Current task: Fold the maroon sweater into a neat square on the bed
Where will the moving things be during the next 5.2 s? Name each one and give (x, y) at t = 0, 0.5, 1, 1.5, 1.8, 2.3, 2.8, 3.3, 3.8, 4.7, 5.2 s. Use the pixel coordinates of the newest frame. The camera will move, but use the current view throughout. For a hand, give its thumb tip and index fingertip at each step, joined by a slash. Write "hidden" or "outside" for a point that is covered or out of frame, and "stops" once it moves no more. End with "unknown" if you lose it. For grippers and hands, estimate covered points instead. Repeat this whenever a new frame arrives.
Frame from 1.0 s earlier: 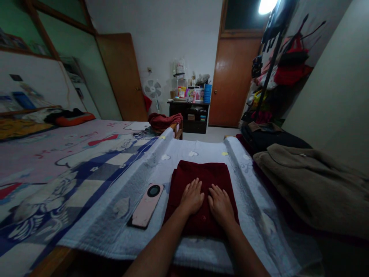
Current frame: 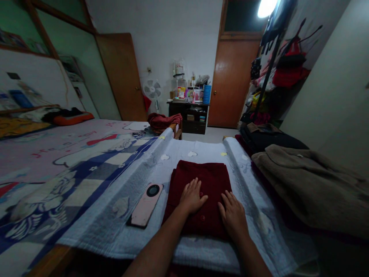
right hand: (220, 203)/(221, 195) (219, 202)/(216, 193) (210, 201)/(209, 194) (213, 206)/(214, 196) (216, 209)/(217, 198) (211, 197)/(206, 189) (203, 200)/(202, 191) stops

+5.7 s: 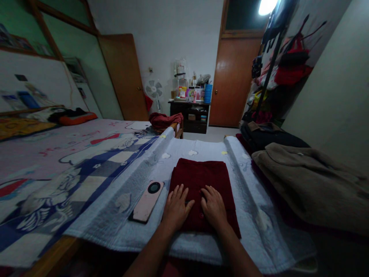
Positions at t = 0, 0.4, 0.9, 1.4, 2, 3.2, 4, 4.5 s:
left hand: (192, 202)/(188, 189) (190, 199)/(185, 187) (186, 192)/(183, 182) (183, 184)/(183, 177) (182, 179)/(185, 176) (190, 175)/(186, 166) (190, 173)/(188, 164) (193, 170)/(190, 164)

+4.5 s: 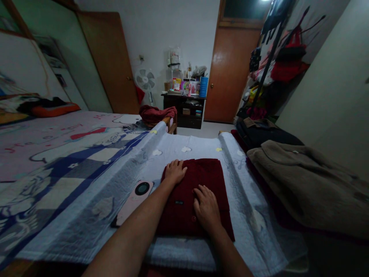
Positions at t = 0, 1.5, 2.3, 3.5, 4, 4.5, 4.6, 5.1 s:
left hand: (186, 168)/(183, 162) (192, 179)/(192, 169) (192, 168)/(190, 159) (198, 176)/(197, 165) (200, 170)/(198, 163) (199, 164)/(196, 163) (197, 163)/(196, 162) (196, 183)/(197, 177)

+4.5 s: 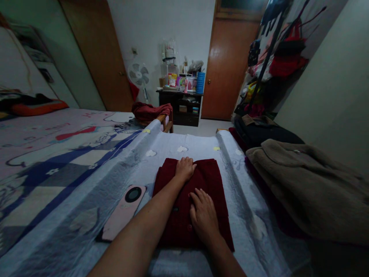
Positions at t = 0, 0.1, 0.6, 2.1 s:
left hand: (196, 165)/(192, 163) (194, 164)/(192, 163) (192, 187)/(194, 180) (191, 200)/(193, 186)
right hand: (195, 206)/(190, 193) (195, 206)/(190, 193) (195, 205)/(192, 192) (197, 206)/(201, 193)

